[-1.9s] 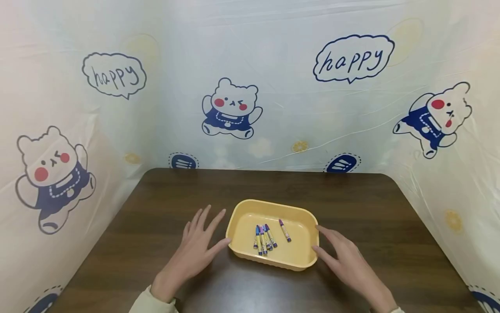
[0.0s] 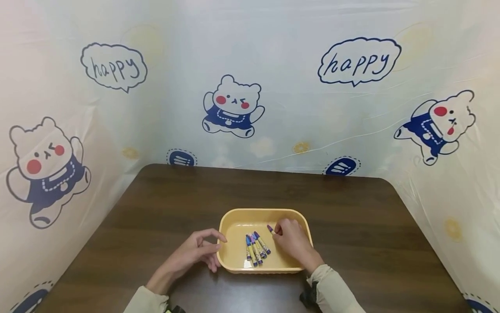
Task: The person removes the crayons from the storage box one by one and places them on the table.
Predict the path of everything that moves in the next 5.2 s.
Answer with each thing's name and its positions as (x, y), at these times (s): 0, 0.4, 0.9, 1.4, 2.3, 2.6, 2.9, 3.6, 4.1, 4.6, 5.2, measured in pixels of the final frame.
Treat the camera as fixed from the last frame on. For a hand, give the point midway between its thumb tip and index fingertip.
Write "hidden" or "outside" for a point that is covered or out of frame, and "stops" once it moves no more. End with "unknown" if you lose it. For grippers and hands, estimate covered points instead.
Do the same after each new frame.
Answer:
reddish purple crayon: (274, 234) (275, 234) (277, 230) (283, 231) (319, 230) (326, 233) (326, 240) (324, 245) stops
right hand: (269, 235) (269, 236) (271, 233) (276, 233) (312, 229) (319, 231) (319, 239) (319, 243) (321, 238) (318, 230) (303, 224)

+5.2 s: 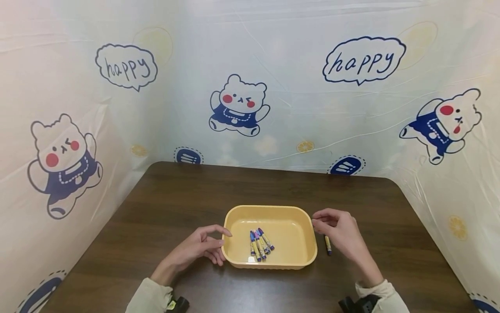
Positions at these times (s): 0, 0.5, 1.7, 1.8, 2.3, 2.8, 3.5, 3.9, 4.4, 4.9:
dark violet crayon: (266, 239) (266, 239) (266, 239) (264, 237) (268, 241) (271, 237) (274, 231) (278, 228) (299, 229) (320, 236)
right hand: (307, 220) (288, 218) (259, 238) (258, 239) (265, 246) (265, 239) (268, 233) (272, 229) (293, 230) (312, 236)

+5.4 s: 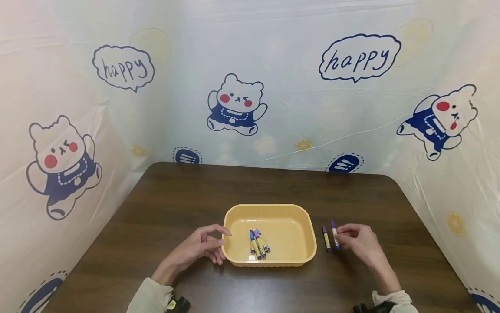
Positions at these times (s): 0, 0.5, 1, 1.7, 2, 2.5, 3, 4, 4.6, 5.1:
right hand: (329, 235) (327, 239) (326, 243) (325, 242) (324, 241) (320, 229) (302, 223) (254, 240) (255, 246) (256, 246)

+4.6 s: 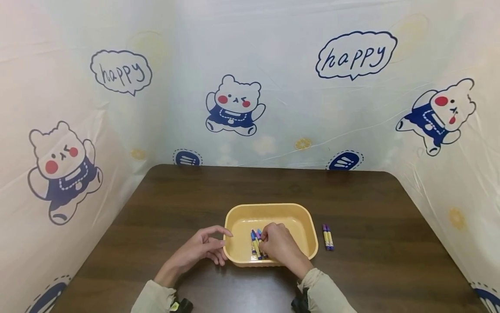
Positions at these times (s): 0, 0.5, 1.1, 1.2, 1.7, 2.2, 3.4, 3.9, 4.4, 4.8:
light purple crayon: (262, 238) (262, 239) (261, 238) (262, 238) (267, 233) (277, 229) (325, 229) (337, 234) (334, 237) (332, 238)
right hand: (256, 246) (257, 246) (254, 242) (254, 241) (259, 234) (269, 227) (317, 227) (330, 232) (329, 236) (327, 237)

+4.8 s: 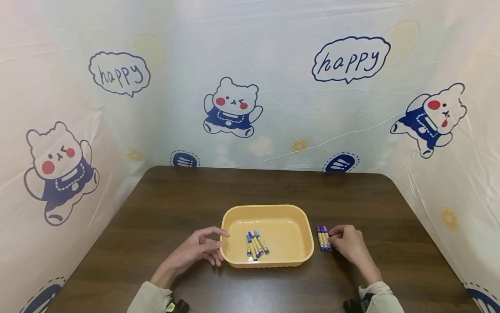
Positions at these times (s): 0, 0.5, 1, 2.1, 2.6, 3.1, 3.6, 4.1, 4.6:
right hand: (324, 238) (323, 234) (308, 223) (261, 227) (256, 235) (255, 243) (259, 247) (256, 246) (257, 242)

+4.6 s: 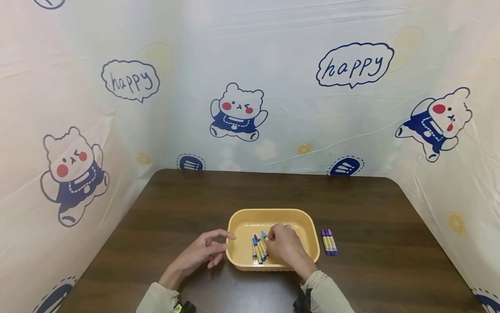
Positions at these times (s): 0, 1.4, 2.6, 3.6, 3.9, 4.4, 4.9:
light blue crayon: (267, 240) (307, 222) (336, 239) stops
right hand: (262, 244) (302, 223) (332, 240) (333, 240) (332, 236) (313, 226) (286, 229)

